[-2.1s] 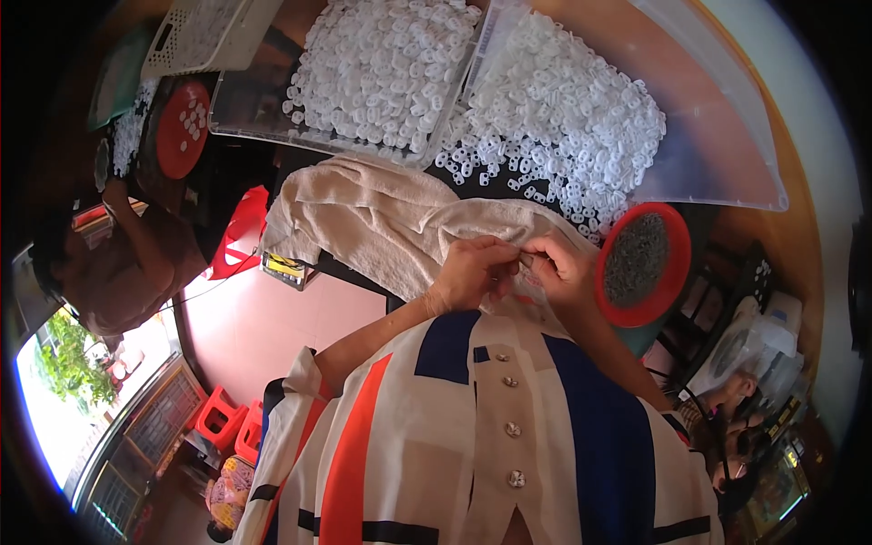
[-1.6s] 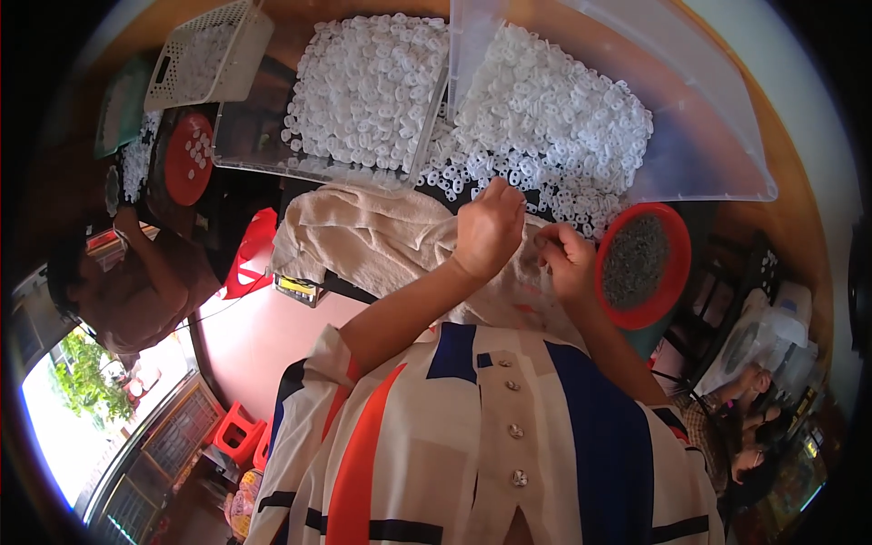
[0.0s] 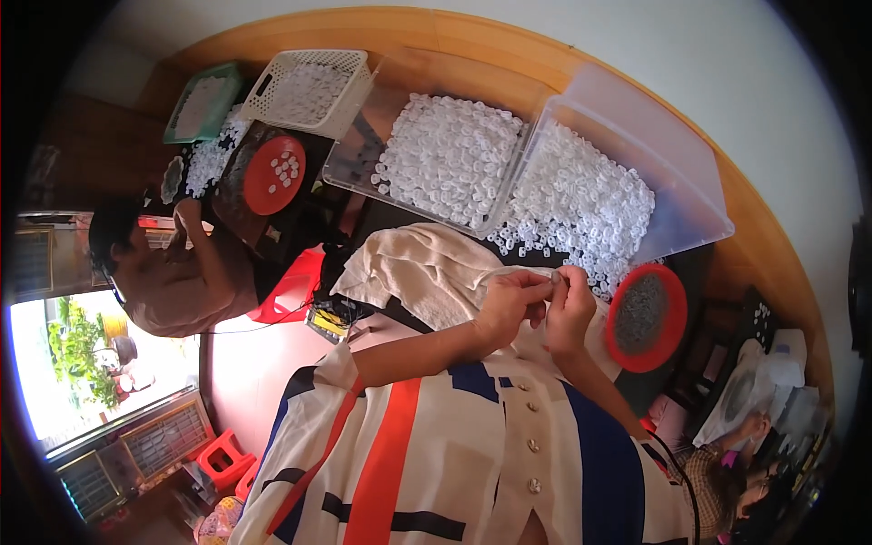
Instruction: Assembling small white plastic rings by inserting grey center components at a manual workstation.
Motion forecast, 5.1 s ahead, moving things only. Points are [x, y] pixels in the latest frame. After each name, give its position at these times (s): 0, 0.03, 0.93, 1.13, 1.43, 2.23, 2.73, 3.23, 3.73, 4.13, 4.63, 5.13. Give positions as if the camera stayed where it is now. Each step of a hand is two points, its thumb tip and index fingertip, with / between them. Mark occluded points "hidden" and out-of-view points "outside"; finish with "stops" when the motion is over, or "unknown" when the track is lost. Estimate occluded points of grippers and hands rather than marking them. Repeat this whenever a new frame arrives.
small white plastic ring: [556, 278] [552, 277] [523, 276] [521, 277] [518, 282] [482, 296] [479, 305] [469, 293] [461, 288] [458, 291] [456, 294] [466, 299]
left hand: [548, 285]/[547, 288] [545, 283]/[544, 287] [512, 269]/[514, 270] [511, 272]/[513, 273] [511, 280]/[509, 280] [477, 292]/[475, 295] [475, 302]/[471, 304] [462, 289]/[461, 293] [458, 284]/[455, 286] [456, 287]/[454, 289] [453, 292]/[452, 295] [464, 296]/[462, 301]
right hand: [558, 278]/[559, 278] [555, 276]/[557, 276] [535, 277]/[533, 274] [535, 280]/[533, 276] [531, 285]/[526, 283] [498, 295]/[498, 292] [483, 301]/[484, 301] [474, 291]/[473, 293] [467, 286]/[467, 286] [504, 263]/[501, 258] [525, 250]/[522, 243] [530, 246]/[529, 241]

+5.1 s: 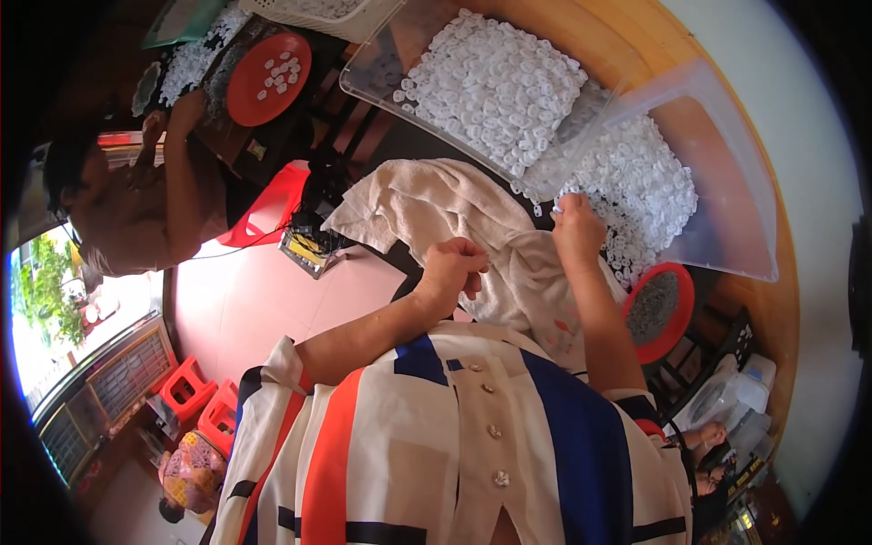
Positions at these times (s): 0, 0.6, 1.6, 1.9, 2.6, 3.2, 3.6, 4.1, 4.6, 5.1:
small white plastic ring: [488, 259] [544, 250] [584, 285] [594, 293] [589, 296] [587, 293] [583, 290] hidden hidden hidden
small white slotted plastic piece: [557, 208] [562, 237] [588, 280] [599, 290] [591, 295] [589, 292] [584, 289] hidden hidden hidden
left hand: [487, 256]/[483, 260] [539, 250]/[538, 252] [580, 288]/[574, 283] [586, 294]/[583, 289] [583, 299]/[596, 280] [588, 296]/[601, 274] [585, 289]/[597, 275] [557, 271]/[569, 249] [471, 260]/[479, 270] [518, 243]/[517, 232]
right hand: [562, 212]/[563, 206] [569, 248]/[560, 242] [592, 286]/[584, 281] [608, 296]/[595, 298] [606, 296]/[590, 301] [603, 294]/[579, 292] [594, 291]/[573, 285] [566, 266]/[555, 268] [619, 224]/[618, 212] [573, 295]/[581, 288]

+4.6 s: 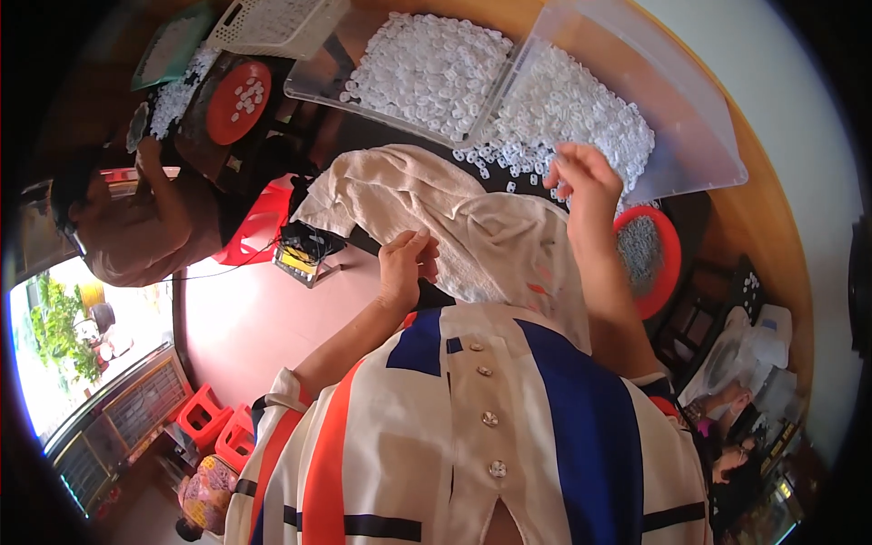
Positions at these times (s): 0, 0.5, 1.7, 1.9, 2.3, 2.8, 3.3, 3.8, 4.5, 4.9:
left hand: [426, 230]/[438, 240] [476, 211]/[474, 202] [527, 240]/[528, 249] [526, 241]/[528, 250] [528, 247]/[529, 250] [528, 246]/[528, 253] [531, 251]/[529, 252] [522, 242]/[522, 248] [525, 236]/[525, 247] [510, 190]/[502, 182]
right hand: [558, 162]/[555, 152] [546, 259]/[553, 250] [545, 256]/[540, 244] [544, 255]/[538, 243] [546, 253]/[538, 241] [545, 254]/[540, 243] [539, 247]/[539, 245] [540, 250]/[538, 247] [537, 247]/[534, 242] [539, 238]/[538, 235]

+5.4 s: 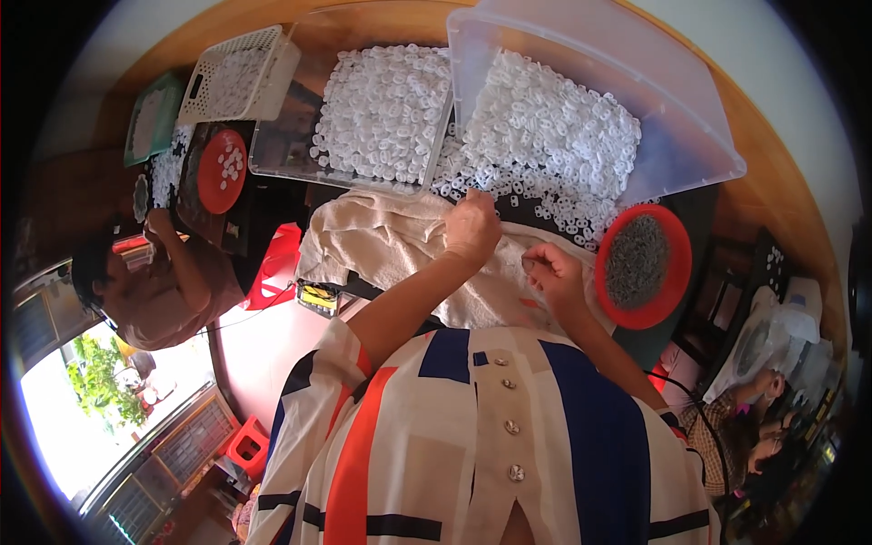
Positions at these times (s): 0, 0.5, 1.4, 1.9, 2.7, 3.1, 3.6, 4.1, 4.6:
small grey center component: [526, 262] [526, 242] [498, 246] [491, 247] [496, 249] hidden hidden hidden hidden
small white plastic ring: hidden [504, 220] [494, 248] [484, 246] [486, 249] [487, 252] [489, 255] [492, 259] [494, 251]
left hand: [492, 216]/[487, 211] [502, 221]/[499, 212] [488, 247]/[487, 248] [481, 248]/[485, 248] [482, 255]/[482, 253] [486, 257]/[484, 256] [486, 259]/[485, 259] [489, 261]/[488, 264] [492, 252]/[490, 254]
right hand: [528, 264]/[526, 260] [527, 247]/[526, 246] [503, 248]/[503, 248] [500, 248]/[498, 251] [503, 249]/[502, 252] [503, 251]/[503, 254] [504, 253]/[503, 254] [514, 260]/[502, 254] [516, 254]/[511, 248]

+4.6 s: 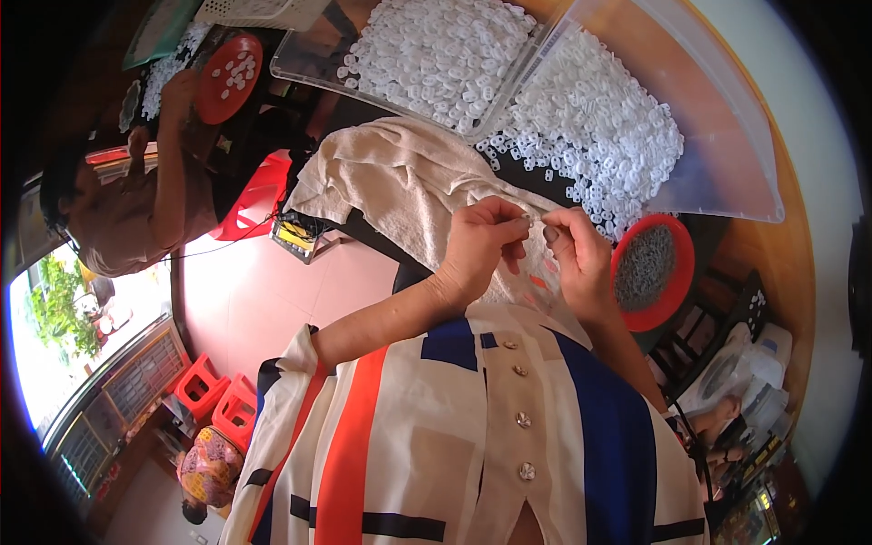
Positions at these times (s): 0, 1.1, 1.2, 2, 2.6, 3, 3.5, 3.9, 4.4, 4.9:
small white plastic ring: [530, 221] [530, 235] [528, 236] [504, 226] [509, 226] [524, 223] stops
small white slotted plastic piece: hidden hidden hidden hidden [607, 199] [537, 219] [532, 218] [529, 221] stops
left hand: [529, 221]/[524, 223] [527, 231]/[526, 233] [526, 232]/[523, 237] [502, 223]/[499, 229] [505, 222]/[502, 227] [517, 221]/[516, 226] stops
right hand: [553, 229]/[550, 222] [541, 236]/[538, 237] [539, 238]/[536, 237] [611, 206]/[612, 198] [604, 204]/[611, 196] [542, 220]/[540, 220] [534, 222]/[533, 218] stops

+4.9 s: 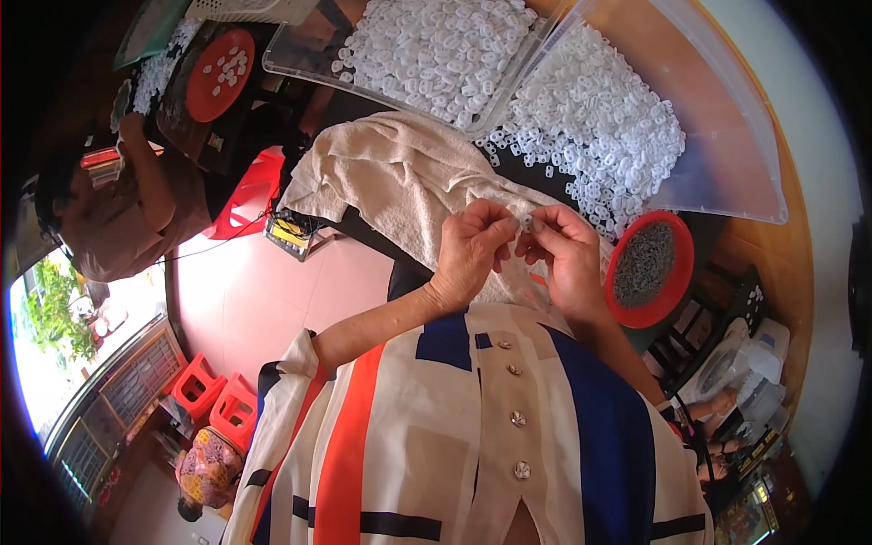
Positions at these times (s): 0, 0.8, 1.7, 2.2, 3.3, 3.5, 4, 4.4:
small white plastic ring: [523, 223] [523, 217] [496, 236] [493, 237] [484, 225] [490, 223] [506, 218] hidden
small white slotted plastic piece: [527, 222] [526, 216] [497, 235] [493, 237] [484, 225] [490, 223] [506, 218] hidden
left hand: [512, 220]/[512, 225] [515, 217]/[514, 221] [494, 178]/[520, 201] [497, 178]/[528, 209] [493, 182]/[506, 196] [498, 184]/[509, 198] [480, 184]/[506, 193] [496, 186]/[524, 196]
right hand: [536, 219]/[528, 219] [536, 215]/[528, 217] [506, 230]/[501, 241] [499, 236]/[496, 243] [490, 242]/[499, 244] [497, 239]/[503, 237] [536, 226]/[530, 208] [531, 232]/[522, 209]

